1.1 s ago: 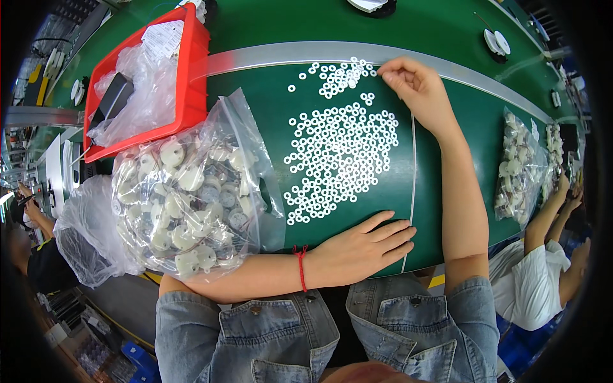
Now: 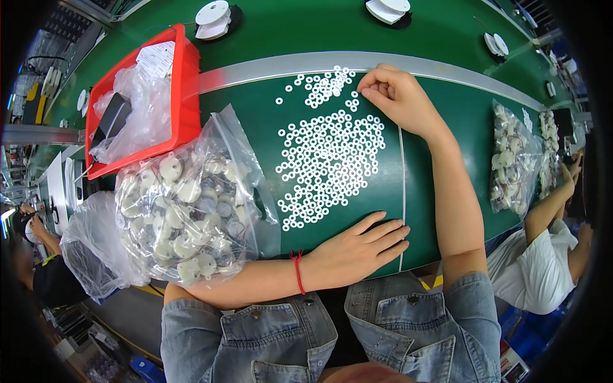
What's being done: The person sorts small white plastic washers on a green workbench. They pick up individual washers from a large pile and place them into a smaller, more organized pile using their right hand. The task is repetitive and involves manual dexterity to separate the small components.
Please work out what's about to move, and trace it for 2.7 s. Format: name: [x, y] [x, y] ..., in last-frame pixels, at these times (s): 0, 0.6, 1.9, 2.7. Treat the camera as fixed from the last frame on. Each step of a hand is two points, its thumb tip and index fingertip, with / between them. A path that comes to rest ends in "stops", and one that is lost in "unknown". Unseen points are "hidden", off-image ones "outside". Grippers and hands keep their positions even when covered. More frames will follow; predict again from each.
right hand: [364, 90]/[363, 86] [363, 94]/[364, 92] [342, 91]/[342, 84] [350, 88]/[352, 84]

